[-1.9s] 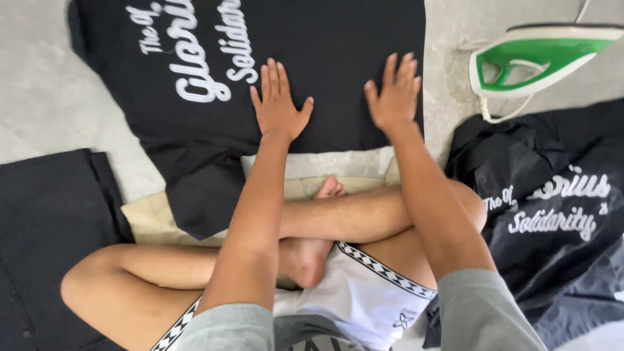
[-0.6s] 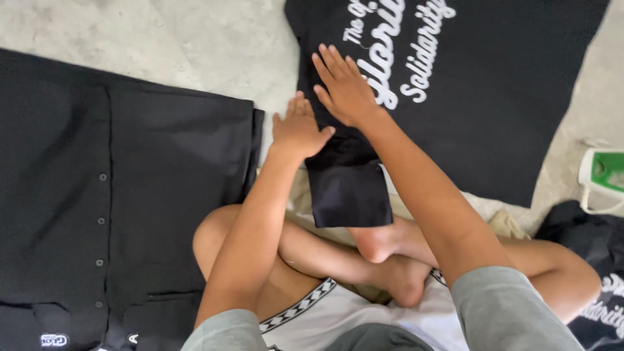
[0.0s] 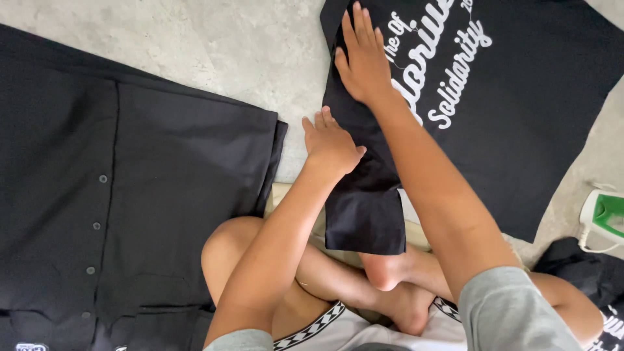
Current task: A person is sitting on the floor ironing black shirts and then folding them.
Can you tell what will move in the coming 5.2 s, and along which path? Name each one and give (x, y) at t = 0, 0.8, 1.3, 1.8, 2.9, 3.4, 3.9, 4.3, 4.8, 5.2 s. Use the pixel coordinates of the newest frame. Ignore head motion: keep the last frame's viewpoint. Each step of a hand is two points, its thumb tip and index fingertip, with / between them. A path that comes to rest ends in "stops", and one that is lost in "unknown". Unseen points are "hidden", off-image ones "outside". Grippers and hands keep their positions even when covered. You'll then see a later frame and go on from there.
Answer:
black shirt with white lettering: (478, 93) (508, 119) (505, 111) (504, 108) (501, 112) (507, 115) (501, 115) (499, 115) (503, 117) (506, 121)
left hand: (361, 147)/(332, 131) (364, 157)/(336, 128) (460, 208)/(454, 201) (483, 217)/(478, 211) (508, 224)/(499, 216) (502, 222)/(498, 216) (498, 227)/(499, 215) (497, 226)/(497, 213) (495, 225)/(494, 212) (500, 220)/(492, 212)
right hand: (341, 51)/(347, 17) (492, 206)/(529, 186) (530, 224)/(554, 208) (538, 233)/(535, 233) (541, 240)/(541, 239) (520, 217)/(525, 209) (506, 232)/(516, 225) (523, 235)/(531, 229) (539, 239)/(539, 237) (539, 246)/(538, 245)

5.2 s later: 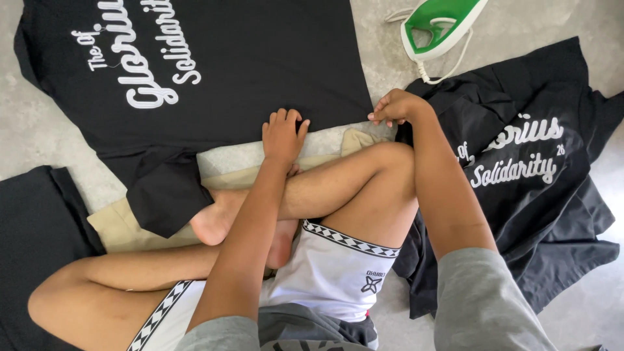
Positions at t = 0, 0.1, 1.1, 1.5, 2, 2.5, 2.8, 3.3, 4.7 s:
black shirt with white lettering: (216, 49) (217, 48) (224, 54) (224, 52) (224, 53) (220, 52) (214, 53) (195, 63) outside
left hand: (307, 124)/(298, 123) (307, 126)/(297, 123) (318, 136)/(282, 101) (318, 134)/(278, 99) (317, 134)/(279, 100) (317, 133)/(278, 99) (306, 134)/(273, 102) (131, 189)/(125, 186) unknown
right hand: (374, 119)/(377, 118) (374, 120)/(378, 119) (346, 132)/(339, 74) (346, 130)/(336, 71) (342, 137)/(330, 78) (340, 137)/(333, 77) (319, 122)/(320, 86) (318, 126)/(318, 91) outside

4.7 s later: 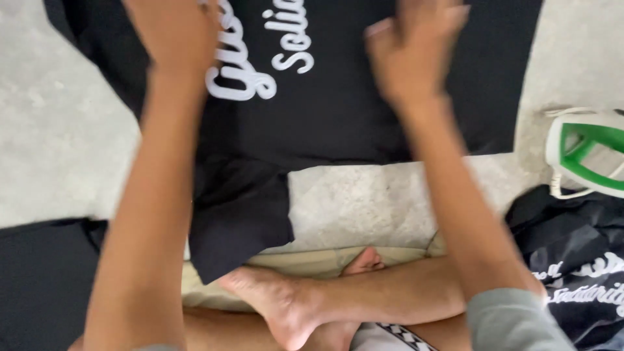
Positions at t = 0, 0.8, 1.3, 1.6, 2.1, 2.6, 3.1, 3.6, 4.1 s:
black shirt with white lettering: (327, 44) (329, 81) (353, 92) (358, 96) (352, 100) (348, 96) (350, 103) (353, 105) (349, 96)
right hand: (379, 35)/outside (450, 151)/(478, 128) (433, 154)/(439, 134) (408, 166)/(402, 150) (444, 165)/(439, 160) (470, 146)/(475, 145) (477, 146)/(478, 151) (464, 156)/(476, 146) (433, 152)/(435, 153)

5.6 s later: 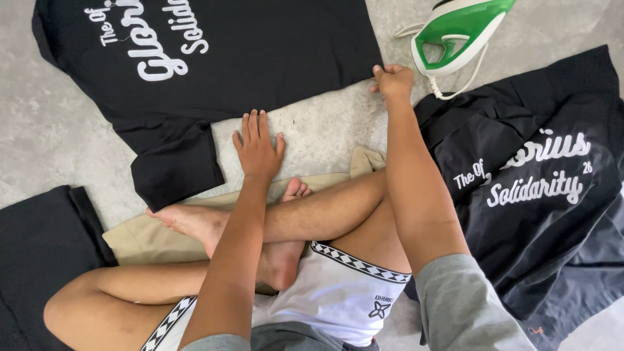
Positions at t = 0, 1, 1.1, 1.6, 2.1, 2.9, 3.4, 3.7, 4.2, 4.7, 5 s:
black shirt with white lettering: (224, 34) (233, 52) (233, 52) (233, 52) (255, 72) (235, 66) (227, 53) (225, 49) (200, 13) outside outside
left hand: (280, 136)/(261, 113) (277, 143)/(261, 120) (274, 146)/(261, 127) (249, 174)/(236, 164) (184, 158)/(169, 163) (156, 144)/(147, 150) (139, 132)/(143, 134) (131, 130)/(143, 130) (123, 109)/(125, 113) (112, 111)/(121, 116) (107, 112)/(122, 117)
right hand: (377, 70)/(379, 71) (281, 138)/(276, 129) (288, 142)/(282, 133) (263, 155)/(262, 139) (254, 179)/(260, 171) (247, 163)/(247, 166) (241, 160)/(252, 158) (237, 151)/(240, 154) (164, 106)/(152, 97) (109, 77)/(79, 72) (116, 68)/(69, 59)

